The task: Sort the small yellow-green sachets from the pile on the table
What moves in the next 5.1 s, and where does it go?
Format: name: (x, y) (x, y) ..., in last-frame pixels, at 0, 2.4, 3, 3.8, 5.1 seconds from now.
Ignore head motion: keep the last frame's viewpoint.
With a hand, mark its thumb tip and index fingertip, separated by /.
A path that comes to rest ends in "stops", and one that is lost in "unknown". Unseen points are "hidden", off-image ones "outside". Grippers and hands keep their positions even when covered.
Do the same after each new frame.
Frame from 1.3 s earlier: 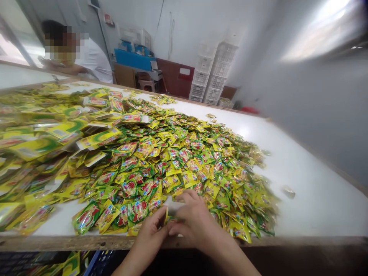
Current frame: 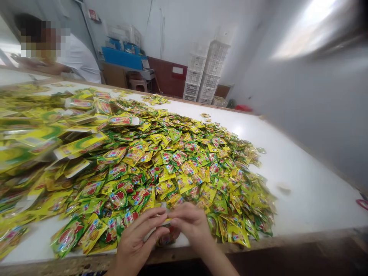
small yellow-green carton: hidden (28, 191) (142, 226) (157, 219) (156, 232)
bunch of yellow-green sachets: hidden (191, 178) (162, 210) hidden hidden
left hand: (163, 228)/(169, 218) (33, 193)/(25, 195) (147, 243)/(151, 205) (157, 222)/(155, 198) (155, 222)/(158, 213)
right hand: (173, 223)/(171, 217) (196, 180)/(193, 175) (161, 217)/(161, 209) (167, 221)/(158, 218) (161, 220)/(161, 217)

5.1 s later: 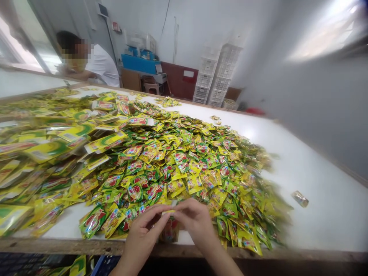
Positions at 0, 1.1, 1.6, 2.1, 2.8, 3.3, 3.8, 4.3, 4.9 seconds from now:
small yellow-green carton: hidden hidden hidden hidden hidden hidden (90, 166) (164, 220) (177, 219)
bunch of yellow-green sachets: hidden hidden hidden (207, 191) (193, 204) (179, 222) (182, 214) (186, 205) hidden
right hand: (174, 213)/(174, 210) (193, 179)/(197, 172) (186, 190)/(190, 180) (205, 194)/(204, 186) (191, 210)/(193, 204) (175, 227)/(173, 219) unknown

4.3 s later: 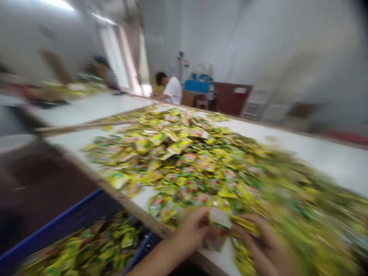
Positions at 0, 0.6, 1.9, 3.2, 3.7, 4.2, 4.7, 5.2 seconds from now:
small yellow-green carton: (217, 228) (231, 235) (227, 241) (229, 239) (233, 241) (225, 235) (228, 237) (229, 236)
left hand: (222, 234)/(224, 222) (234, 249)/(232, 244) (230, 229)/(231, 227) (231, 235)/(237, 231) (227, 246)/(237, 234) (226, 242)/(228, 226) (227, 237)/(234, 228) (230, 233)/(232, 225)
right hand: (234, 225)/(233, 220) (241, 242)/(237, 238) (237, 233)/(237, 233) (238, 235)/(239, 238) (244, 252)/(241, 241) (237, 234)/(236, 236) (236, 245)/(239, 229) (241, 232)/(236, 232)

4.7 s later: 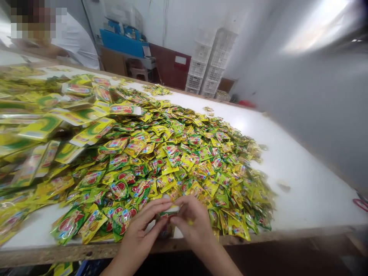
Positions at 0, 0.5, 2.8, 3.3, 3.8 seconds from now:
small yellow-green carton: hidden hidden hidden (79, 142) (152, 215)
left hand: (166, 219)/(172, 207) (167, 215)/(171, 204) (124, 206)/(133, 196) (87, 140)/(84, 134) (143, 209)/(144, 198)
right hand: (175, 220)/(176, 205) (177, 208)/(173, 211) (195, 189)/(196, 187) (192, 193)/(195, 189) (192, 192)/(193, 186)

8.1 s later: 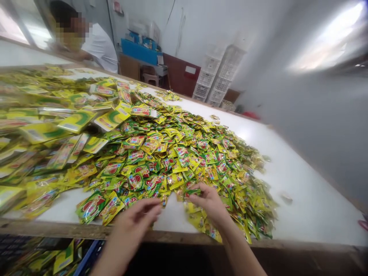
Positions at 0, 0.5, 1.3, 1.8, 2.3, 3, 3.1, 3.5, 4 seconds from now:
small yellow-green carton: hidden hidden hidden hidden (132, 154) (168, 181) (173, 191) (186, 208) (187, 209)
bunch of yellow-green sachets: (193, 192) (202, 217) (188, 207) hidden hidden (199, 169) (192, 169) (191, 194) (187, 197)
right hand: (189, 195)/(191, 192) (203, 214)/(202, 216) (191, 208)/(188, 206) unknown

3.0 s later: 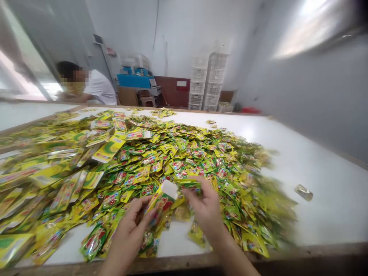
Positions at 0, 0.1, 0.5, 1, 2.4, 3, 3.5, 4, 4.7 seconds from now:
small yellow-green carton: (162, 202) (167, 213) (186, 228) (186, 230) (183, 234) (183, 234) hidden hidden hidden
bunch of yellow-green sachets: (189, 184) (183, 186) (189, 211) (185, 215) hidden hidden hidden hidden hidden
bunch of yellow-green sachets: hidden hidden hidden hidden hidden hidden hidden (178, 170) (168, 189)
left hand: (156, 207)/(156, 197) (165, 212)/(166, 203) (189, 229)/(187, 218) (191, 231)/(193, 216) (182, 221)/(184, 218) (184, 235)/(189, 226) unknown
right hand: (186, 189)/(186, 181) (183, 192)/(181, 185) (193, 213)/(190, 214) (191, 217)/(186, 219) (186, 221)/(188, 219) (195, 221)/(190, 224) (198, 172)/(203, 171) (174, 169)/(182, 169) (167, 193)/(168, 186)

